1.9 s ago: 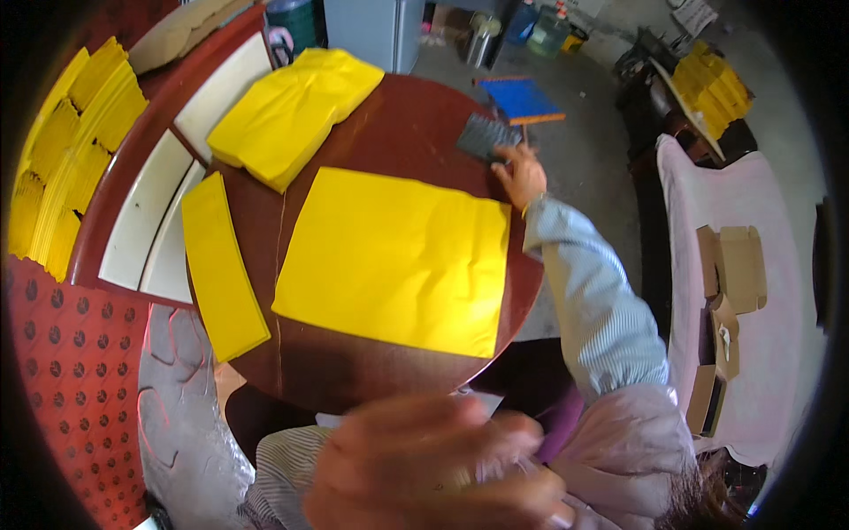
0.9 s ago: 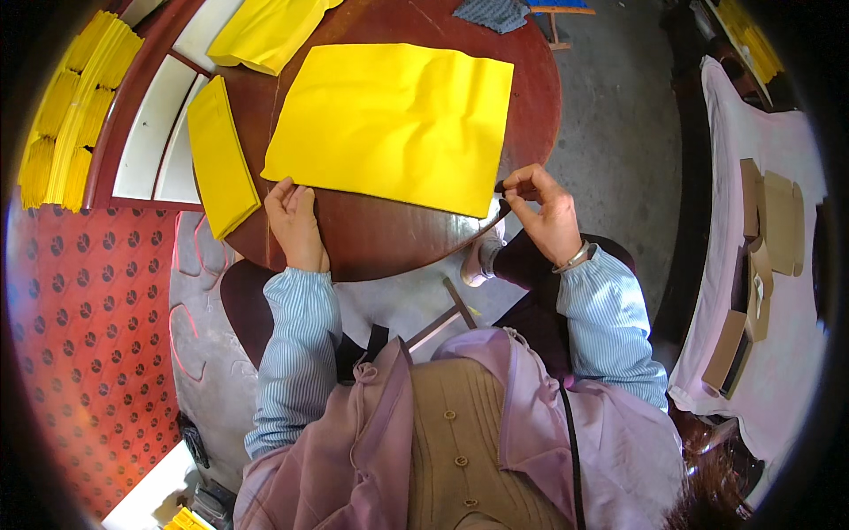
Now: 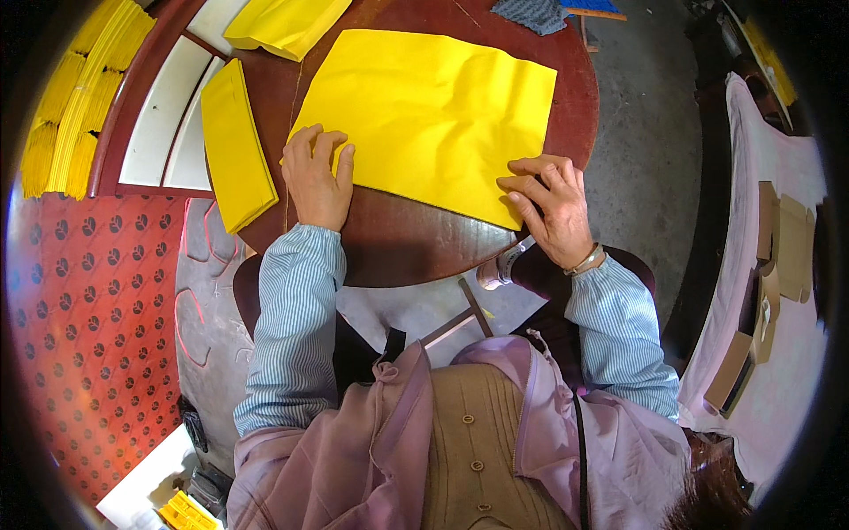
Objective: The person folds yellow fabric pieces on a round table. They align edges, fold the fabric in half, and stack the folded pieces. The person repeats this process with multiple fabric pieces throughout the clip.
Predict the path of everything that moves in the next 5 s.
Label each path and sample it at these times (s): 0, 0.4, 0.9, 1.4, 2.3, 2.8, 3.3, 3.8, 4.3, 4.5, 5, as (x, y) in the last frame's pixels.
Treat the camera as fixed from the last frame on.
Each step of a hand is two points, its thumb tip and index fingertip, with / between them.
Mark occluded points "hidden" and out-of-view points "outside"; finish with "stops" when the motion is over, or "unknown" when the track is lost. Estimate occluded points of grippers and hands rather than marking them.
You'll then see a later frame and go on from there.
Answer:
left hand: (347, 150)/(339, 138) (347, 145)/(341, 130) (465, 195)/(483, 192) (471, 208)/(489, 200) (468, 209)/(487, 197) (486, 206)/(484, 197) (478, 195)/(476, 186) (479, 210)/(480, 188) (482, 191)/(476, 182) stops
right hand: (511, 196)/(508, 182) (517, 192)/(512, 176) (534, 194)/(521, 189) (531, 221)/(518, 211) (520, 213)/(519, 201) (517, 214)/(522, 201) (510, 206)/(507, 198) (506, 204)/(510, 196) stops

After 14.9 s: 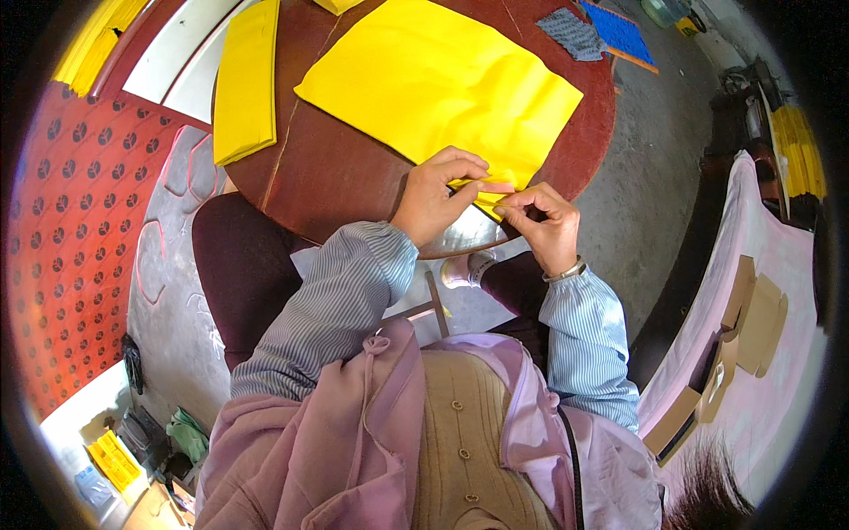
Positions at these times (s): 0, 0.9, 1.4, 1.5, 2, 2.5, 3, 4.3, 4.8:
right hand: (500, 210)/(509, 204) (499, 210)/(508, 205) (501, 211)/(510, 207) (501, 211)/(510, 208) (498, 210)/(508, 208) (498, 209)/(507, 207) (498, 210)/(507, 205) (561, 139)/(562, 133) (512, 212)/(508, 199)

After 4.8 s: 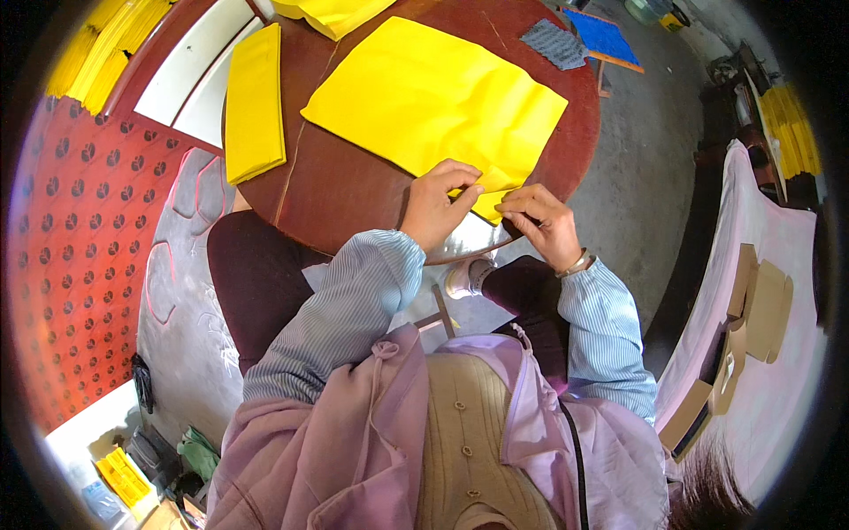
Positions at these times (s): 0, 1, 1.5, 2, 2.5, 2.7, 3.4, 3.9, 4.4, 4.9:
left hand: (478, 191)/(475, 183) (471, 204)/(472, 189) (470, 195)/(471, 186) (474, 195)/(471, 188) (467, 207)/(476, 194) (469, 205)/(477, 192) (465, 206)/(476, 192) (473, 198)/(472, 186) (465, 203)/(474, 192) (462, 205)/(476, 190)

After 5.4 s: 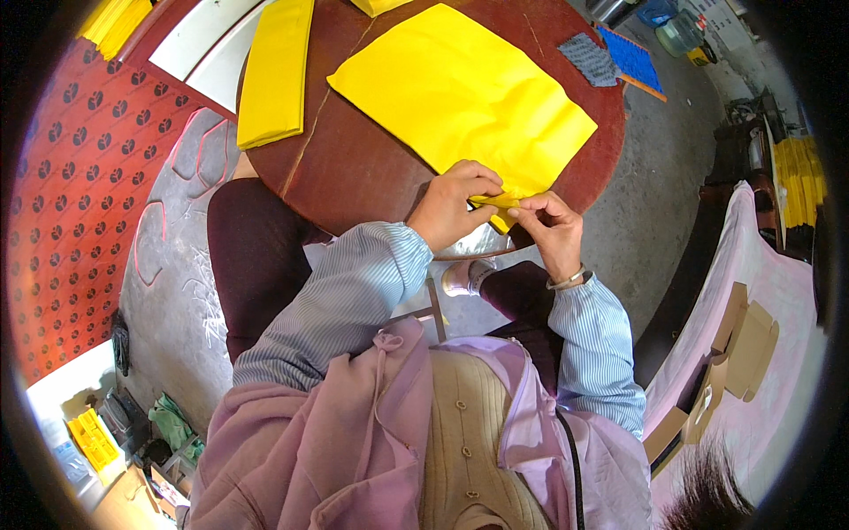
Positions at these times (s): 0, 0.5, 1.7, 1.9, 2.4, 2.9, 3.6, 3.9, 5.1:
stack of flat yellow sheets: (463, 102) (466, 102) (464, 102) (464, 102) (465, 102) (466, 102) (468, 98) (468, 93) (480, 119)
left hand: (490, 210)/(495, 192) (495, 206)/(493, 196) (481, 207)/(494, 190) (485, 206)/(491, 190) (486, 195)/(488, 185) (486, 204)/(490, 188) (498, 198)/(503, 187) (490, 165)/(492, 150) (474, 197)/(498, 177)
right hand: (512, 212)/(517, 207) (596, 83)/(601, 71) (513, 218)/(518, 212) (513, 216)/(520, 212) (515, 216)/(519, 211) (512, 210)/(517, 203) (516, 208)/(520, 189) (520, 212)/(518, 194) (562, 224)/(550, 207)

